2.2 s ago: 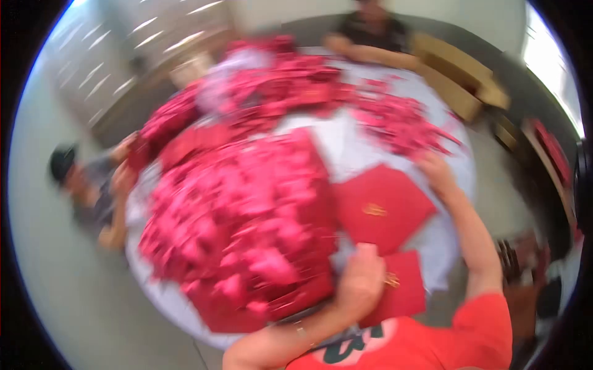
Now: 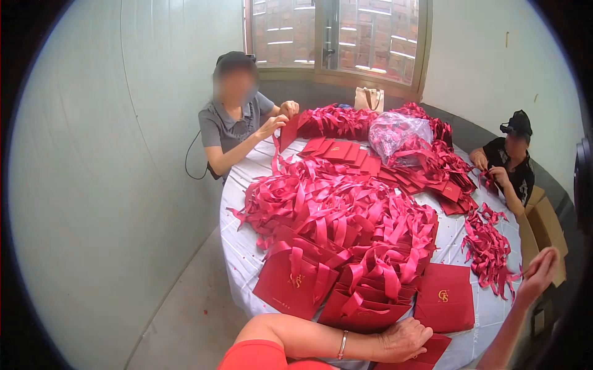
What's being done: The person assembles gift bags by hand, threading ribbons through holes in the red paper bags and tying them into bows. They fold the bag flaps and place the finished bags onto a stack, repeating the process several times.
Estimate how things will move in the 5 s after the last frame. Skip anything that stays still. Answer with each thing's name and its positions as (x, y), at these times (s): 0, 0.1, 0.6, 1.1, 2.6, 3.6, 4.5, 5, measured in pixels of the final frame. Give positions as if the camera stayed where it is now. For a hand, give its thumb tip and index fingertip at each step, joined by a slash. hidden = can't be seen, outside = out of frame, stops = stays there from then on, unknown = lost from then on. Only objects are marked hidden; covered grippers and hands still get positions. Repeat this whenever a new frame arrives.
red paper gift bag: (422, 356) (423, 357) (427, 365) (416, 360) outside outside stops
pink satin ribbon: (524, 274) (483, 301) (481, 298) (488, 302) (455, 350) (459, 357) (455, 352) (453, 352)
left hand: (421, 350)/(422, 337) (423, 351)/(423, 338) (434, 357)/(434, 348) (426, 353)/(425, 344) outside (410, 361)/(410, 365) stops
right hand: (546, 256)/(545, 251) (509, 281)/(506, 281) (497, 283)/(495, 281) (514, 281)/(515, 277) (424, 369)/(427, 367) (426, 369)/(429, 366) outside/(425, 368) outside/(422, 369)

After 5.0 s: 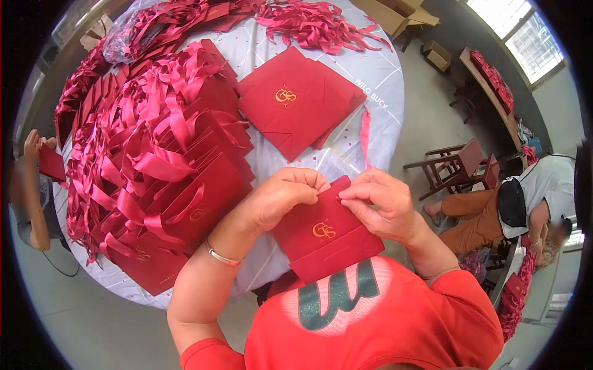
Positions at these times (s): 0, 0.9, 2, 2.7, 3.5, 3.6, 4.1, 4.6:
red paper gift bag: (327, 233) (328, 233) (330, 238) (329, 233) (327, 237) (330, 236) (347, 236) (350, 236)
pink satin ribbon: (365, 143) (364, 144) (374, 147) (375, 149) (377, 147) (381, 151) (381, 194) (384, 195)
left hand: (316, 198)/(328, 199) (323, 204)/(333, 194) (325, 210)/(326, 203) (329, 201)/(331, 196) (320, 201)/(329, 196) (321, 198)/(327, 193) (333, 202)/(327, 190) (337, 206)/(331, 196)
right hand: (346, 202)/(348, 196) (347, 199)/(350, 194) (341, 190)/(343, 185) (348, 199)/(350, 196) (342, 203)/(337, 195) (347, 195)/(340, 187) (335, 184)/(326, 184) (337, 200)/(315, 194)

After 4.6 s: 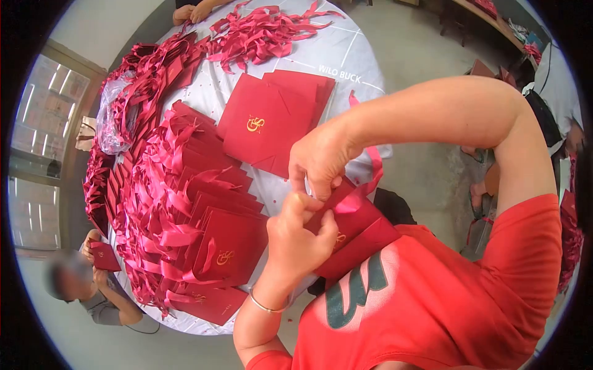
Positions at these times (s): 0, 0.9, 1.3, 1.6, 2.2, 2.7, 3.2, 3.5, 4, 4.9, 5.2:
red paper gift bag: (350, 233) (348, 232) (345, 237) (343, 235) (339, 234) (339, 238) (340, 236) (339, 232) (340, 235) (347, 220) (345, 238)
pink satin ribbon: (372, 180) (353, 160) (349, 164) (357, 165) (341, 196) (331, 221) (346, 224) (336, 235) (359, 215) (300, 175) (313, 180)
left hand: (327, 210)/(313, 207) (326, 204)/(321, 193) (322, 203)/(320, 202) (319, 200)/(319, 199) (320, 198)/(316, 195) (318, 203)/(319, 195) (320, 203)/(320, 194) (320, 200)/(322, 190) (324, 201)/(322, 194) (313, 194)/(308, 185) (318, 212)/(316, 206)
right hand: (326, 205)/(310, 204) (361, 183)/(364, 198) (352, 145)/(358, 148) (382, 127)/(377, 125) (357, 178)/(333, 174) (341, 280)/(326, 264) (369, 296)/(364, 281) (362, 344)/(369, 347) (317, 205)/(311, 205) (329, 184)/(327, 177) (340, 195)/(338, 190)

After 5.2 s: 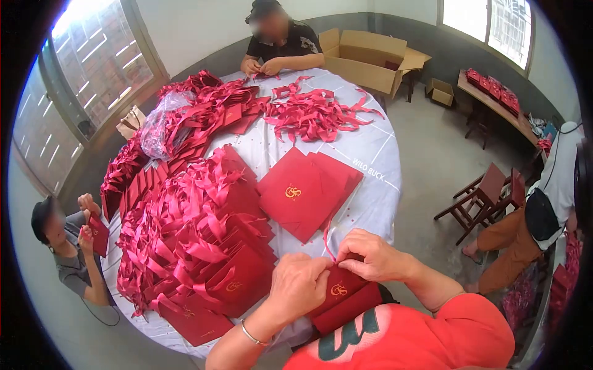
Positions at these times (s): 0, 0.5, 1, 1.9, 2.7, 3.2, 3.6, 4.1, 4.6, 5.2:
red paper gift bag: (341, 296) (334, 271) (333, 274) (337, 272) (340, 272) (342, 274) (344, 278) (344, 276) (342, 275) (338, 265)
pink satin ribbon: (329, 247) (322, 223) (325, 232) (326, 232) (329, 231) (329, 230) (330, 231) (350, 245) (321, 225) (321, 221)
left hand: (326, 271)/(326, 266) (301, 261)/(304, 248) (307, 264)/(304, 258) (311, 265)/(306, 260) (314, 265)/(307, 260) (315, 266)/(308, 263) (314, 266)/(310, 260) (315, 266)/(309, 259) (318, 265)/(319, 262) (308, 254)/(317, 255)
right hand: (345, 263)/(346, 258) (335, 235)/(334, 230) (338, 236)/(338, 232) (335, 234)/(335, 230) (335, 236)/(336, 231) (334, 236)/(336, 232) (335, 236)/(336, 233) (355, 224)/(359, 218) (323, 243)/(322, 238) (327, 232)/(325, 228)

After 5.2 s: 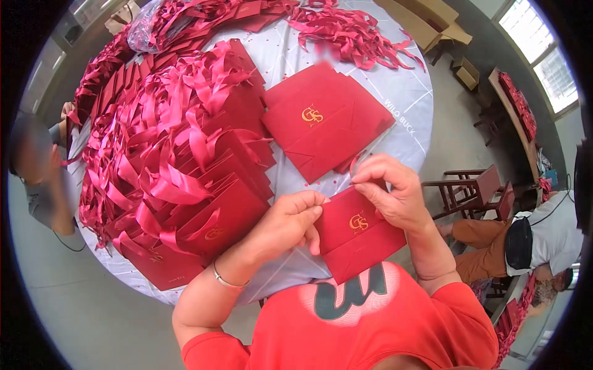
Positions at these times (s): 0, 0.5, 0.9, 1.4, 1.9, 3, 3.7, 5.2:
red paper gift bag: (359, 231) (361, 236) (360, 241) (357, 236) (353, 236) (356, 247) (372, 238) (370, 247)
pink satin ribbon: (353, 168) (352, 174) (349, 181) (350, 183) (349, 181) (348, 216) (375, 235) (357, 229)
left hand: (323, 205)/(331, 208) (326, 209)/(336, 216) (321, 213)/(331, 221) (327, 214)/(335, 217) (323, 216)/(331, 219) (324, 220)/(333, 217) (333, 227)/(323, 218) (336, 227)/(341, 212)
right hand: (357, 185)/(358, 180) (360, 195)/(362, 189) (361, 193)/(363, 189) (360, 216)/(360, 211) (347, 224)/(348, 218) (336, 221)/(338, 214) (337, 217)/(322, 206) (370, 208)/(374, 202)

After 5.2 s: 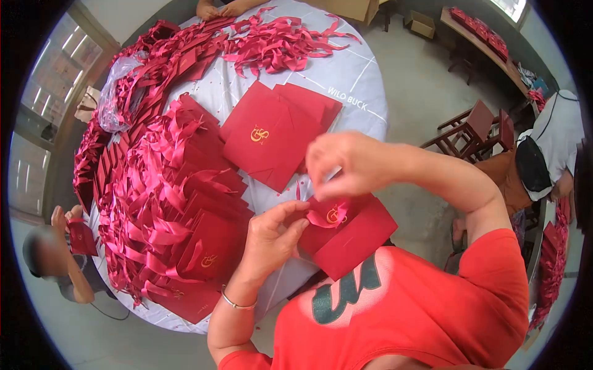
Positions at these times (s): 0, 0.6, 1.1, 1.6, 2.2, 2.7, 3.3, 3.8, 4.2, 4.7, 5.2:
red paper gift bag: (346, 229) (345, 228) (342, 223) (328, 230) (333, 245) (333, 242) (335, 246) (336, 246) (336, 248) (342, 251) (345, 250)
pink satin ribbon: (326, 217) (325, 213) (328, 200) (327, 217) (332, 238) (333, 237) (328, 212) (330, 207) (323, 205) (318, 205) (317, 204)
left hand: (305, 222)/(306, 207) (304, 216)/(308, 204) (303, 215)/(298, 207) (294, 219)/(291, 206) (298, 232)/(297, 222) (300, 232)/(297, 221) (301, 235)/(300, 224) (304, 235)/(304, 222) (304, 234)/(304, 223) (308, 238)/(311, 231) (306, 235)/(307, 223)
right hand: (324, 195)/(325, 188) (345, 206)/(340, 203) (335, 164)/(332, 173) (330, 178)/(332, 178) (319, 203)/(306, 201) (316, 200)/(313, 199) (314, 174)/(304, 170) (318, 173)/(323, 166) (304, 177)/(315, 176) (295, 166)/(305, 168) (327, 155)/(333, 153)

